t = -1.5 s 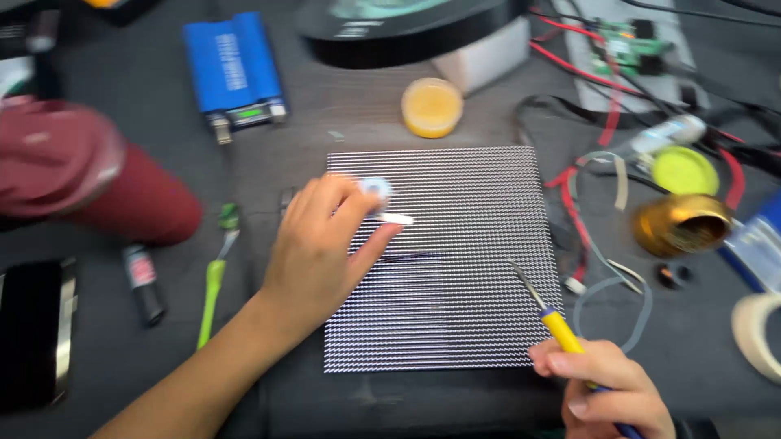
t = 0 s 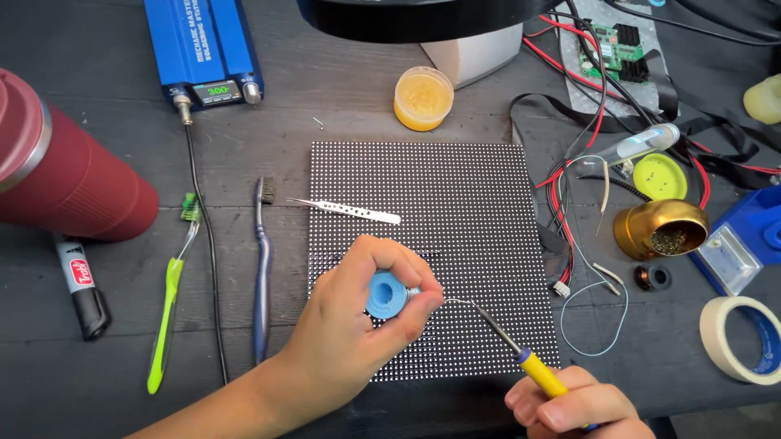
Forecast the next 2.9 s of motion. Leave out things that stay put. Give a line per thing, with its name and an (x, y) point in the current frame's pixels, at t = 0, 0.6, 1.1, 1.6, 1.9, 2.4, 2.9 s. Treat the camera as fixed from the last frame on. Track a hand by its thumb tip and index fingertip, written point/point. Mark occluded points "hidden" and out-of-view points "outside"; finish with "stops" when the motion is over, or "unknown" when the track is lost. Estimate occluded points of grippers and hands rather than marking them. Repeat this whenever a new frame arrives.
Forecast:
small blue solder wire spool: (387, 295) (384, 294) (383, 292) (385, 293) (382, 290) (356, 197) (371, 200)
yellow-handled soldering iron: (542, 374) (541, 375) (540, 375) (540, 374) (539, 375) (532, 377) (550, 414)
left hand: (430, 297)/(410, 283) (429, 296)/(408, 282) (428, 295)/(407, 281) (430, 296)/(408, 282) (424, 289)/(404, 277) (375, 225)/(374, 189) (269, 123)/(259, 124)
right hand: (557, 434)/outside (552, 434)/(574, 438) (559, 434)/(572, 438) (557, 433)/(571, 437) (555, 433)/(568, 436) outside/(533, 414) outside

